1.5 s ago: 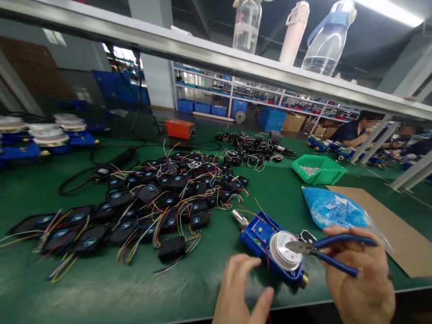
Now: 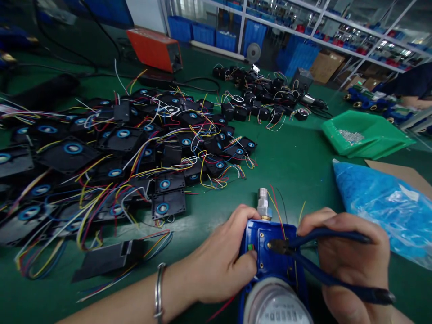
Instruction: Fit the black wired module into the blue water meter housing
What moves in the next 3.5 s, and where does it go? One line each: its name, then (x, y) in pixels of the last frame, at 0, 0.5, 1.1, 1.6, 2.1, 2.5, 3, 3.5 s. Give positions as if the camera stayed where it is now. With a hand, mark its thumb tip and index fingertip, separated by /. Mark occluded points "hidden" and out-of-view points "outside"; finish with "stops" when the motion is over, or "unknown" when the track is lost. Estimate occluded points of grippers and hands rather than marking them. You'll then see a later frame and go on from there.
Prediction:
blue-handled pliers: (296, 248) (295, 247) (297, 248) (325, 192) (299, 190) stops
blue water meter housing: (273, 279) (273, 275) (274, 275) (275, 276) (285, 303) hidden hidden hidden
black wired module: (331, 246) (331, 246) (331, 246) (331, 246) (331, 246) (338, 244) (394, 295) outside
left hand: (253, 254)/(264, 228) (258, 252)/(264, 228) (256, 252)/(264, 228) (257, 251)/(262, 228) (254, 246)/(261, 223) (312, 251)/(288, 231) (330, 277)/(314, 260) unknown
right hand: (343, 297)/(336, 230) (338, 286)/(339, 229) outside/(348, 238) (314, 201)/(348, 170) (299, 204)/(317, 160) (343, 256)/(346, 225) outside/(414, 270) outside/(421, 297)

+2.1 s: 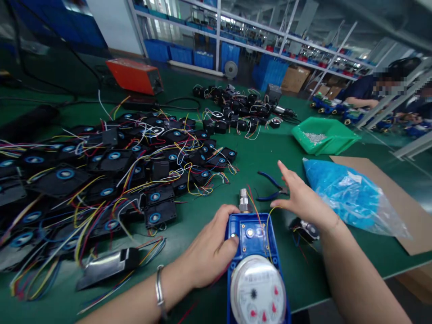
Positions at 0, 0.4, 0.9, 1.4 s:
blue water meter housing: (254, 267) outside outside outside
black wired module: (306, 230) (310, 229) (334, 252) (336, 286)
left hand: (236, 238)/(241, 219) (273, 229)/(262, 221) (293, 249)/(283, 241) outside/(322, 292)
right hand: (274, 201)/(282, 163) (313, 238)/(314, 212) (340, 274)/(343, 231) (328, 288)/(337, 243)

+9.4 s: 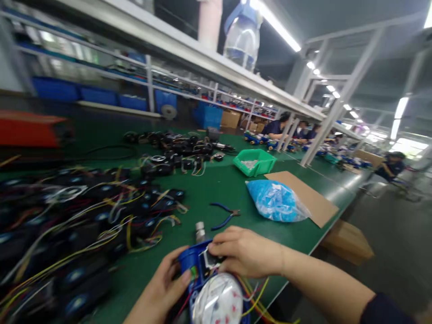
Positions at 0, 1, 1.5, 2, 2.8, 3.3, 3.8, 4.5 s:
blue water meter housing: (213, 286) (222, 298) (222, 300) (223, 300) (224, 299) (220, 309) (216, 300) (216, 300)
black wired module: (211, 260) (210, 276) (207, 278) (210, 278) (212, 276) (216, 252) (187, 249) (185, 159)
left hand: (191, 269)/(190, 249) (188, 294)/(189, 270) (187, 296)/(192, 270) (187, 294)/(192, 271) (188, 293)/(192, 270) (192, 285)/(187, 251) (193, 266)/(189, 232) (164, 149)/(184, 155)
right hand: (219, 275)/(210, 262) (225, 277)/(210, 269) (219, 280)/(208, 270) (223, 280)/(209, 268) (227, 276)/(210, 270) (230, 256)/(214, 252) (202, 240)/(195, 221) (207, 239)/(214, 216)

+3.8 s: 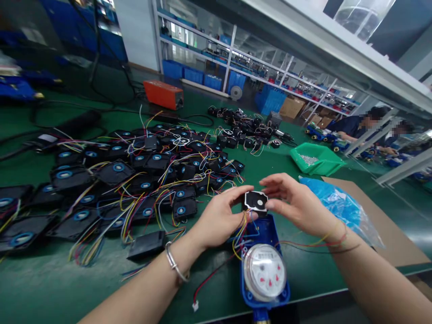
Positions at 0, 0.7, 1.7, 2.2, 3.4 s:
blue-handled pliers: hidden hidden (275, 217) (274, 218) (298, 203)
black wired module: (255, 202) (313, 118) (240, 190) (244, 199) (248, 203)
left hand: (260, 217)/(256, 191) (308, 101)/(307, 115) (241, 193)/(236, 181) (246, 200)/(242, 189) (250, 206)/(245, 196)
right hand: (268, 201)/(265, 184) (255, 204)/(264, 188) (297, 208)/(285, 192) (297, 221)/(285, 198) (325, 194)/(310, 186)

